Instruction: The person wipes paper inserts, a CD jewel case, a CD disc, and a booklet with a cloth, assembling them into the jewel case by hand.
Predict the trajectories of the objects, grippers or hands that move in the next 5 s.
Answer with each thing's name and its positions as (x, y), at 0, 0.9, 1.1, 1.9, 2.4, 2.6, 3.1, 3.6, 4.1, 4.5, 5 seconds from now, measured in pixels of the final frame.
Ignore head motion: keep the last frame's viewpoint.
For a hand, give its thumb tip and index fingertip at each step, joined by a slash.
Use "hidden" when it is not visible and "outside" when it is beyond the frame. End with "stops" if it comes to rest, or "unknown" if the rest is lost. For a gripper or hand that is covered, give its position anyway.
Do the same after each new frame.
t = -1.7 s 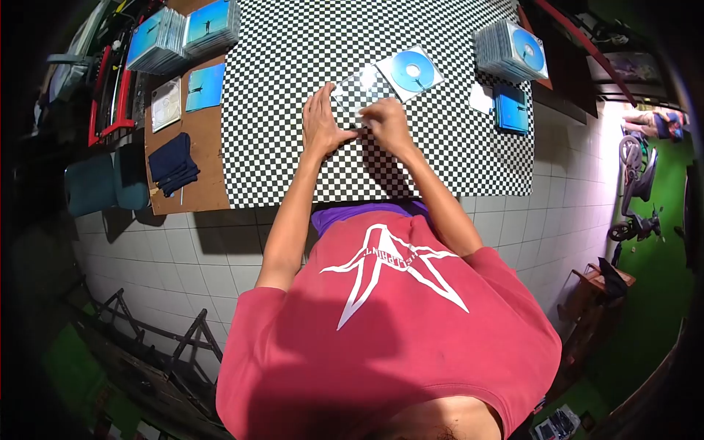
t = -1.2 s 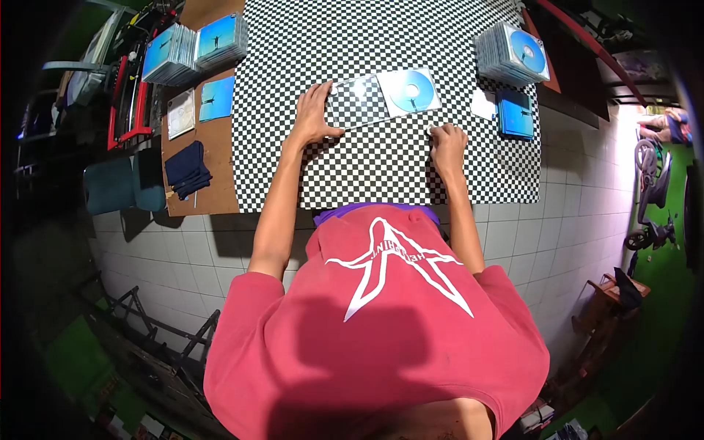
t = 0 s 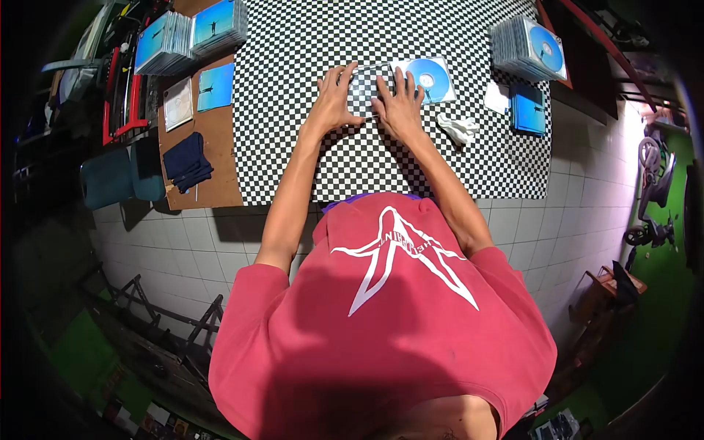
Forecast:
open clear CD jewel case with blue disc: (396, 85) (404, 87) (407, 84) (398, 83) (400, 82) (400, 82) (409, 73) stops
small white cloth: (458, 130) (432, 107) (372, 72) (351, 100) (351, 91) (359, 111) (459, 124) (458, 123) (455, 124) (465, 133) (465, 133)
left hand: (360, 122)/(357, 63) (367, 120)/(353, 60) (368, 119)/(353, 61) (362, 117)/(344, 60) (363, 115)/(350, 59) (364, 120)/(350, 61) (372, 101)/(367, 39) (384, 102)/(384, 66) (392, 89)/(381, 93) outside outside
right hand: (371, 102)/(372, 82) (431, 116)/(426, 101) (390, 76)/(383, 67) (352, 102)/(344, 97) (353, 103)/(345, 97) (361, 114)/(353, 105) (467, 133)/(465, 124) (458, 127)/(463, 120) (452, 131)/(457, 124) (505, 117)/(515, 111) (514, 117)/(530, 110)

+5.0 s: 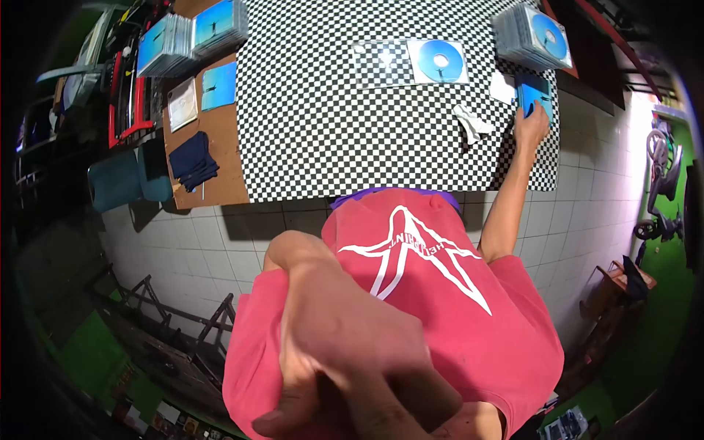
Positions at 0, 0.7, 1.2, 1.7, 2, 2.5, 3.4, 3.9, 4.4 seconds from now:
small white cloth: (472, 124) (472, 124) (472, 124) (472, 124) (472, 124) (472, 124) (472, 124) (474, 125) (427, 116)
blue CD booklet: (535, 98) (536, 99) (463, 74) (406, 111) (404, 115) (395, 116) (395, 116) (394, 116) (403, 119)
left hand: outside (331, 52)/(327, 54) (336, 80)/(308, 61) (330, 78)/(318, 68) (329, 78)/(318, 63) (331, 79)/(318, 62) (355, 97)/(350, 91) (375, 132)/(364, 106) (388, 130)/(372, 103)
right hand: (521, 107)/(537, 100) (522, 115)/(532, 101) (473, 102)/(464, 81) (398, 139)/(395, 134) (372, 113)/(366, 99) (465, 327)/(446, 346) (490, 124)/(473, 133) (473, 143)/(489, 132) (445, 121)/(434, 114)

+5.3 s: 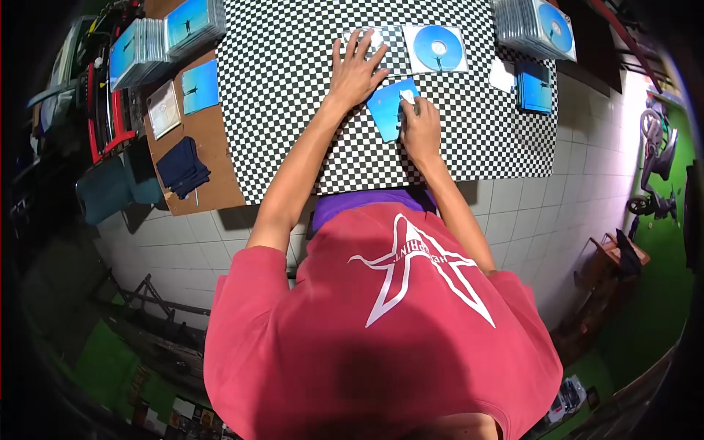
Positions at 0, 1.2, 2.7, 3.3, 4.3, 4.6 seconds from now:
small white cloth: (408, 98) (382, 52) (415, 99) (400, 86) (375, 109) (379, 118)
left hand: (388, 70)/(386, 48) (372, 82)/(348, 28) (372, 121)/(364, 109) (377, 126)/(364, 102) (370, 123)/(360, 95) (371, 129)/(370, 103)
right hand: (408, 117)/(405, 101) (384, 65)/(378, 55) (412, 116)/(415, 103) (401, 107)/(397, 89) (384, 132)/(371, 115) (388, 140)/(376, 123)

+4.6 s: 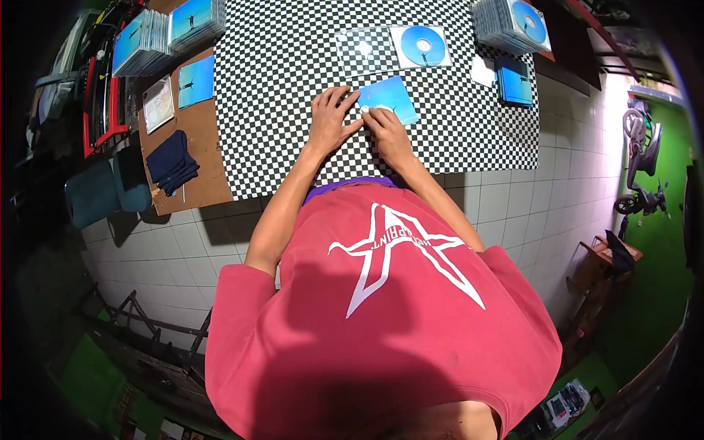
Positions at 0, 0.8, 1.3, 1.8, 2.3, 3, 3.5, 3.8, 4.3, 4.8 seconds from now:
small white cloth: (367, 111) (376, 101) (385, 90) (381, 93) (400, 115) (404, 108) (440, 103) (461, 113) (401, 113) (399, 108)
blue CD booklet: (387, 104) (388, 104) (384, 105) (387, 104) (384, 109) (385, 109) (389, 111) (401, 98) (392, 106) (392, 105)
left hand: (359, 121)/(359, 94) (364, 112)/(360, 93) (365, 113)/(360, 94) (365, 113)/(360, 94) (369, 116)/(360, 95) (371, 114)/(360, 92) (373, 102)/(375, 87) (382, 121)/(390, 118) (370, 119)/(365, 93) (372, 123)/(368, 93)
right hand: (377, 130)/(365, 114) (381, 117)/(376, 103) (388, 107)/(383, 93) (385, 107)/(378, 92) (405, 137)/(398, 117) (405, 125)/(403, 111) (444, 105)/(442, 94) (463, 113)/(469, 109) (387, 114)/(394, 105) (402, 125)/(397, 108)

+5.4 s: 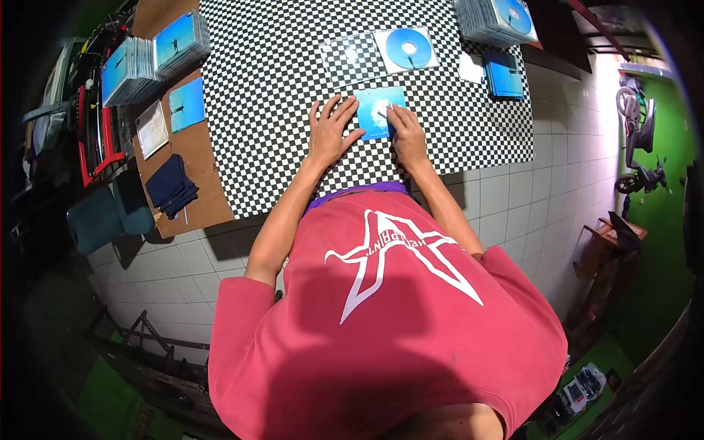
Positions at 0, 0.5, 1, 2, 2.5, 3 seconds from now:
small white cloth: (392, 109) (373, 91) (375, 87) (391, 119) (398, 93) (440, 113)
left hand: (364, 131)/(357, 104) (364, 131)/(350, 106) (363, 132)/(348, 103) (361, 128)/(358, 102) (367, 131)/(356, 103) (367, 115)/(365, 91)
right hand: (401, 125)/(389, 108) (377, 109)/(372, 92) (377, 105)/(372, 87) (403, 134)/(386, 117) (405, 115)/(394, 96) (449, 128)/(444, 112)

